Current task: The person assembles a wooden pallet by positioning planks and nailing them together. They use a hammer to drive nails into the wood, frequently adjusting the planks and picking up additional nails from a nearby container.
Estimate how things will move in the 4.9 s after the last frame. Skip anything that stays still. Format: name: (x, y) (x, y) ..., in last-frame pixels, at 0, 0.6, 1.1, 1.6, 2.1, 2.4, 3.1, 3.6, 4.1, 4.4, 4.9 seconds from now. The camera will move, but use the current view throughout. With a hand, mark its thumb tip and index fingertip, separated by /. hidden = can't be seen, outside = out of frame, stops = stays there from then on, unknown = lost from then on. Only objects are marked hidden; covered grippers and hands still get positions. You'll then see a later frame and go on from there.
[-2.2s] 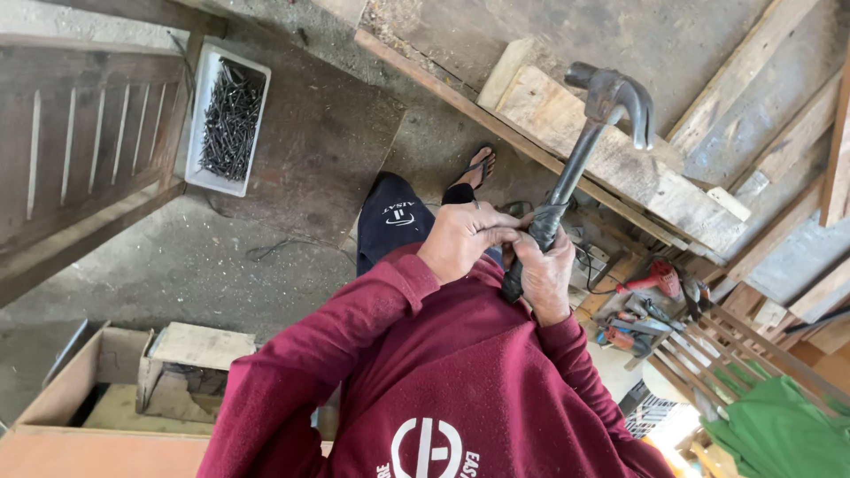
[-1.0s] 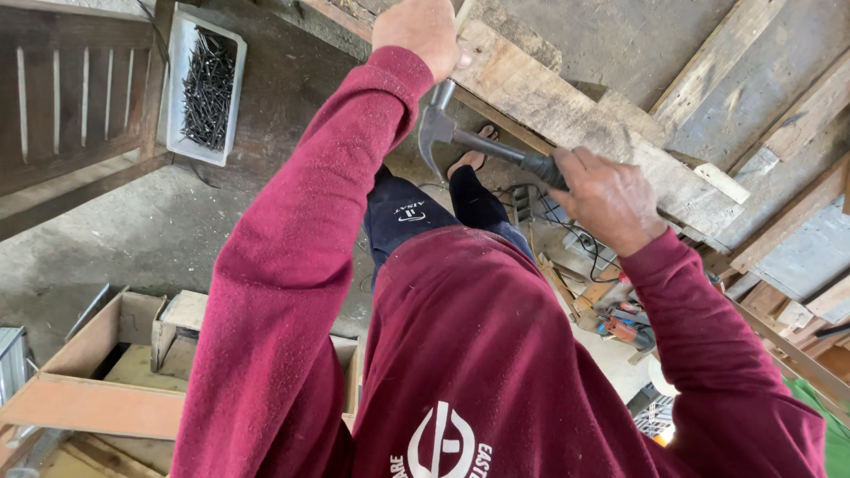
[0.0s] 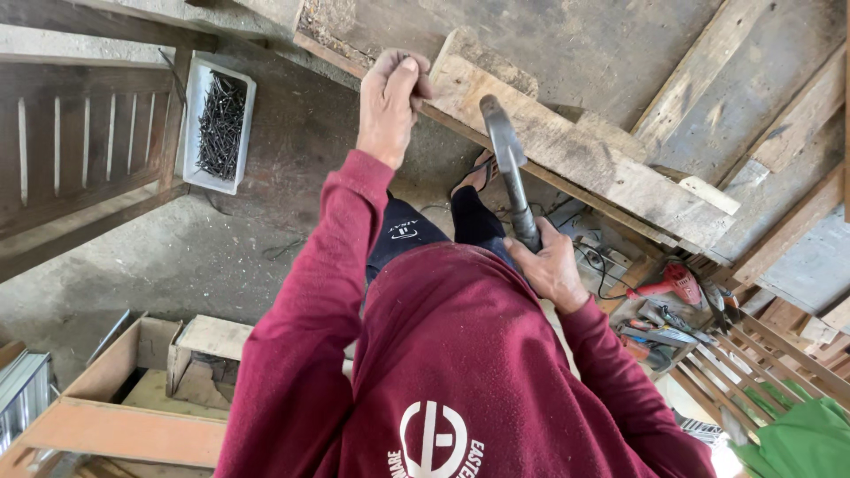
claw hammer with black wrapped handle: (513, 179) (519, 182) (527, 159) (530, 145) (546, 105) (512, 126) (670, 136) (524, 152) (517, 177) (543, 167) (532, 178)
left hand: (415, 64)/(423, 68) (460, 74)/(455, 59) (466, 74)/(465, 61) (412, 43)/(392, 12) (390, 56)/(358, 37) (388, 57)/(359, 40) (382, 63)/(356, 50) (387, 62)/(371, 47) (451, 61)/(451, 30) (427, 59)/(436, 45) (514, 99)/(522, 89)
right hand: (507, 240)/(521, 233) (507, 227)/(513, 220) (523, 206)/(521, 203) (533, 204)/(526, 202) (560, 167)/(544, 169) (538, 170)/(533, 165) (616, 199)/(581, 176) (521, 196)/(517, 202) (508, 219)/(502, 221) (526, 215)/(519, 223) (513, 224)/(507, 234)

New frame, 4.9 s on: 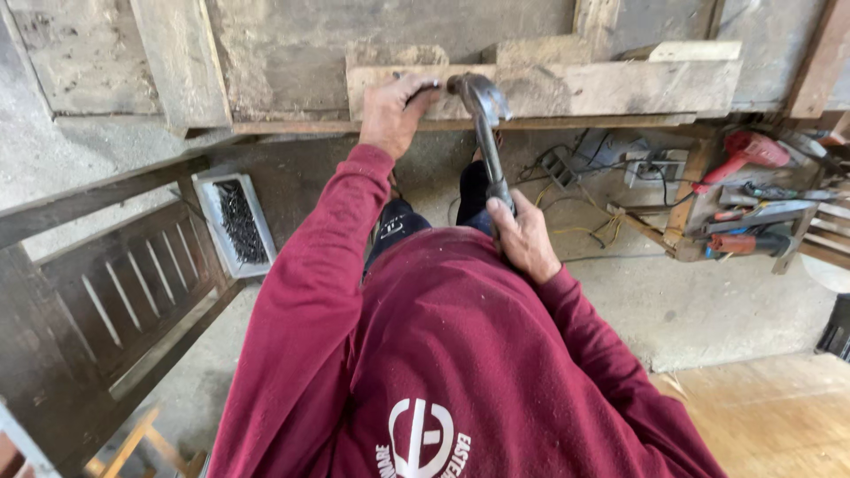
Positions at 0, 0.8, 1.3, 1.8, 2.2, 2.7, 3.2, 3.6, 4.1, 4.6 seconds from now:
claw hammer with black wrapped handle: (490, 154) (504, 163) (504, 202) (492, 198) (543, 173) (651, 167) (779, 204) (644, 114) (522, 158) (449, 88)
left hand: (435, 97)/(437, 85) (423, 122)/(403, 31) (411, 125)/(425, 44) (417, 128)/(422, 47) (401, 60)/(384, 14) (399, 61)/(386, 22) (399, 58)/(387, 18) (399, 57)/(388, 17) (402, 52)/(390, 11) (417, 166)/(379, 157)
right hand: (492, 204)/(495, 215) (501, 198)/(506, 208) (550, 217)/(570, 193) (536, 211)/(550, 188) (529, 206)/(531, 216) (566, 216)/(540, 209) (627, 214)/(587, 178) (586, 171)/(566, 165) (519, 183)/(522, 190) (475, 137)/(482, 113)

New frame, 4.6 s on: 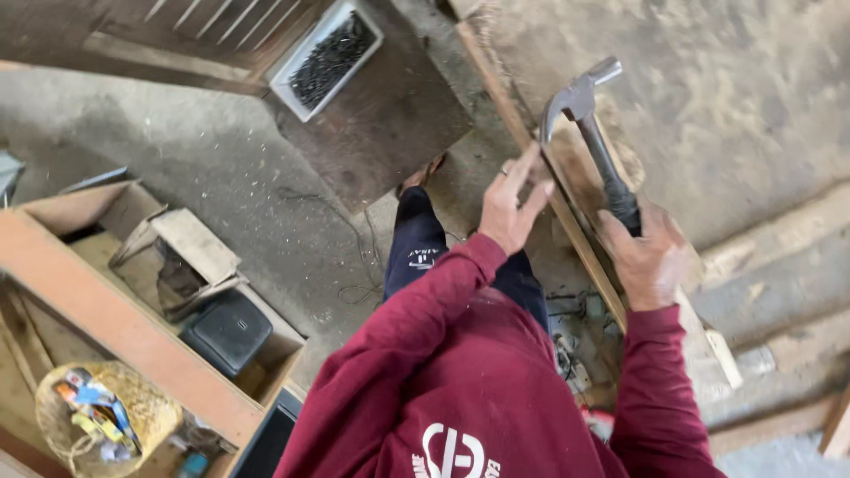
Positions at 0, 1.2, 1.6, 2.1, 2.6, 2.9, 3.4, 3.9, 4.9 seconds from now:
claw hammer with black wrapped handle: (598, 149) hidden (651, 104) stops
handful of nails: hidden (299, 49) (309, 43) (335, 70) (337, 70) (329, 85) (318, 37) (320, 90) hidden
left hand: (551, 184)/(540, 145) (297, 61)/(293, 46) (298, 26)/(311, 31) (318, 53)/(335, 62) (339, 65)/(339, 58) (317, 69)/(326, 68) (294, 23)/(313, 33) (303, 28)/(320, 24) (648, 259)/(651, 253)
right hand: (604, 217)/(628, 209) (311, 53)/(305, 35) (321, 61)/(318, 50) (355, 56)/(349, 43) (375, 82)/(371, 78) (369, 68)/(368, 70) (328, 40)/(330, 39) (342, 92)/(343, 84) (697, 265)/(704, 260)

